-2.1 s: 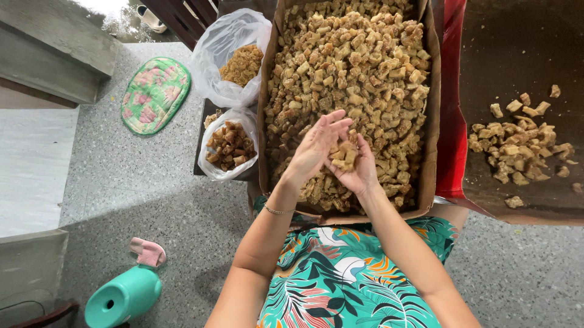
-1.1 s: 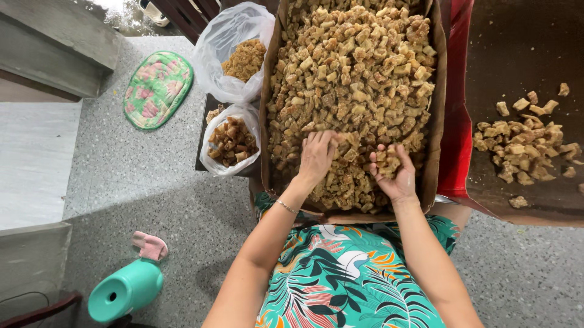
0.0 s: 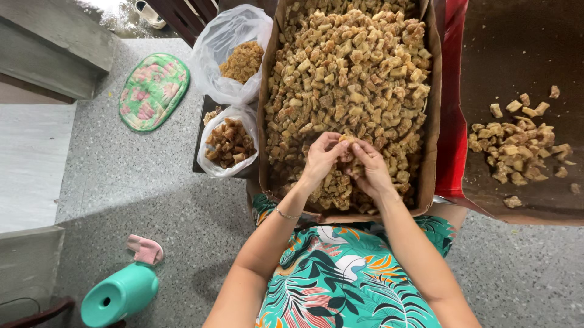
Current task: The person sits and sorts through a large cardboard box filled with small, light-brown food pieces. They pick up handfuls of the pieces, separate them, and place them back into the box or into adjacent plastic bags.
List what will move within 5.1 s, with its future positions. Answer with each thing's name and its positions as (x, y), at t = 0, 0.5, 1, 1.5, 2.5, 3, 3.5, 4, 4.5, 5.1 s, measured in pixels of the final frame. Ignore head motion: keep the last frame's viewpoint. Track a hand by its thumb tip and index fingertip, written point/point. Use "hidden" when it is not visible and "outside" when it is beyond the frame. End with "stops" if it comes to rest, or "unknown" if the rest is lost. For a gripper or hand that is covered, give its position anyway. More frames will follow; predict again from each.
handful of light-brown fried pieces: (353, 162) (347, 162) (349, 160) (350, 159) (345, 160) (361, 161) (375, 161) (376, 160) (379, 153) (506, 149)
small pale fried scrap: hidden hidden hidden hidden (329, 156) (195, 115) (205, 118) (207, 117) hidden hidden
left hand: (344, 142)/(344, 138) (336, 137)/(339, 137) (332, 136)/(336, 134) (335, 142)/(338, 139) (322, 147)/(329, 149) (193, 108)/(193, 106) (202, 112)/(203, 111) (192, 103)/(194, 111) (311, 139)/(315, 120) (335, 140)/(340, 131)
right hand: (356, 146)/(349, 141) (350, 146)/(344, 143) (352, 146)/(346, 144) (344, 150)/(346, 139) (337, 160)/(337, 147) (368, 147)/(356, 138) (383, 146)/(374, 138) (387, 146)/(376, 138) (410, 139)/(383, 130) (527, 134)/(527, 126)

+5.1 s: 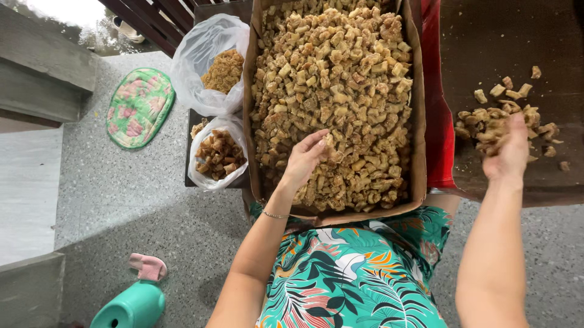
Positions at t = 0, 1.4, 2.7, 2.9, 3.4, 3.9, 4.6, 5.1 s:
light-brown fried chunk: (328, 142) (342, 145) hidden hidden hidden hidden hidden hidden
left hand: (323, 141)/(328, 131) (331, 141)/(338, 140) (311, 134)/(316, 130) (329, 146)/(334, 139) (331, 149)/(331, 141) (312, 144)/(313, 134) (314, 172)/(311, 156) (327, 146)/(324, 123)
right hand: (514, 118)/(513, 110) (355, 141)/(347, 143) (405, 136)/(406, 132) (364, 140)/(353, 139) (377, 145)/(372, 147) (373, 146)/(370, 146) (347, 172)/(346, 161) (378, 133)/(363, 128)

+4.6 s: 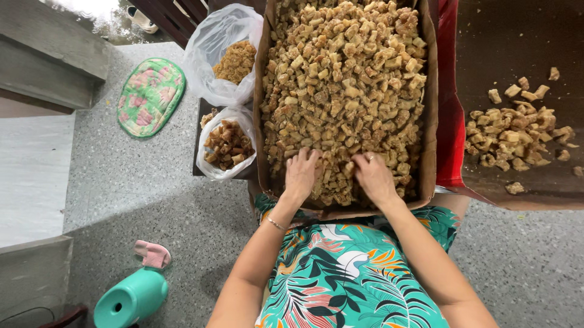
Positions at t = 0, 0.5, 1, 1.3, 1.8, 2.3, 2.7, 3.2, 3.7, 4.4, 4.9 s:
handful of light-brown fried pieces: hidden (374, 144) (359, 143) (363, 142) (358, 146) (373, 144) (421, 141) (393, 144) (360, 146) (397, 145) (363, 153)
left hand: (320, 167)/(318, 152) (335, 142)/(332, 118) (344, 152)/(364, 127) (337, 144)/(349, 116) (334, 131)/(342, 115) (342, 141)/(349, 132) (351, 185)/(354, 170) (337, 136)/(340, 134) (349, 138)/(351, 131) (331, 141)/(332, 132) (324, 129)/(336, 136)
right hand: (354, 169)/(354, 158) (388, 130)/(372, 124) (378, 127)/(355, 125) (383, 126)/(360, 121) (380, 127)/(356, 122) (386, 125)/(371, 123) (443, 127)/(428, 122) (417, 128)/(396, 123) (377, 124)/(353, 121) (420, 131)/(404, 125) (373, 132)/(363, 134)

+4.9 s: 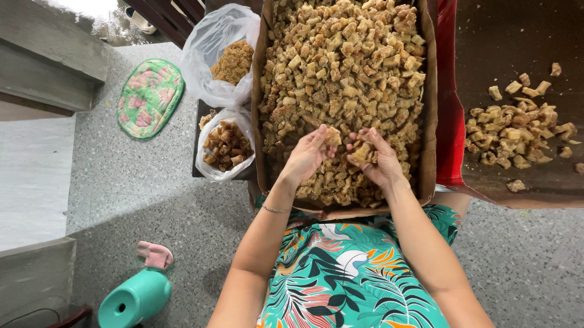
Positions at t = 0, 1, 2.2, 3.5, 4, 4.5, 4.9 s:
handful of light-brown fried pieces: (362, 151) (348, 152) (353, 151) hidden hidden hidden hidden
handful of light-brown fried pieces: hidden hidden hidden hidden (350, 147) (366, 146) (366, 142)
left hand: (323, 127)/(336, 135) (326, 128)/(341, 134) (330, 134)/(331, 119) (316, 177)/(311, 159) (337, 144)/(348, 111) (335, 135)/(338, 128) (358, 165)/(358, 146)
right hand: (372, 130)/(362, 132) (359, 138)/(347, 135) (364, 133)/(349, 130) (543, 97)/(575, 97) (372, 124)/(350, 125) (382, 125)/(362, 121) (379, 127)/(364, 119)

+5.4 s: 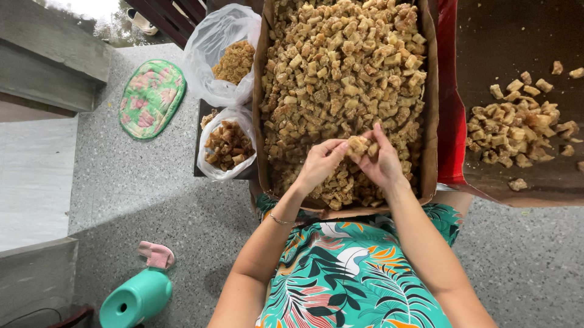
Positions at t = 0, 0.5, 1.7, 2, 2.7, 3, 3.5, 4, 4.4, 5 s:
handful of light-brown fried pieces: (364, 148) (359, 149) (367, 144) (365, 142) (356, 160) (355, 158) (360, 154) (356, 158) stops
left hand: (345, 145)/(350, 142) (347, 145)/(345, 140) (349, 145)/(349, 133) (336, 133)/(341, 124) (333, 132)/(339, 129) (340, 141)/(340, 132) (340, 144)/(342, 131) (342, 152)/(345, 138) (339, 148)/(344, 133) (343, 144)/(343, 127)
right hand: (378, 124)/(364, 132) (362, 133)/(359, 134) (380, 131)/(369, 120) (386, 129)/(367, 123) (353, 139)/(347, 137) (358, 137)/(353, 138) (366, 134)/(351, 133) (353, 146)/(346, 138) (365, 141)/(348, 133) (353, 143)/(350, 131)

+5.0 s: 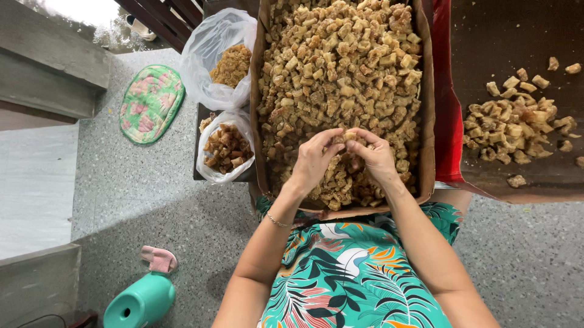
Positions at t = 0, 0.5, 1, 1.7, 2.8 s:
handful of light-brown fried pieces: (356, 159) (376, 145) (353, 161) (356, 151) (518, 130)
left hand: (341, 145)/(340, 128) (327, 138)/(324, 124) (338, 140)/(341, 131) (334, 135)/(338, 125) (336, 166)/(331, 141)
right hand: (351, 143)/(348, 132) (382, 125)/(379, 121) (349, 137)/(342, 136) (370, 132)/(351, 130) (543, 114)/(534, 113)

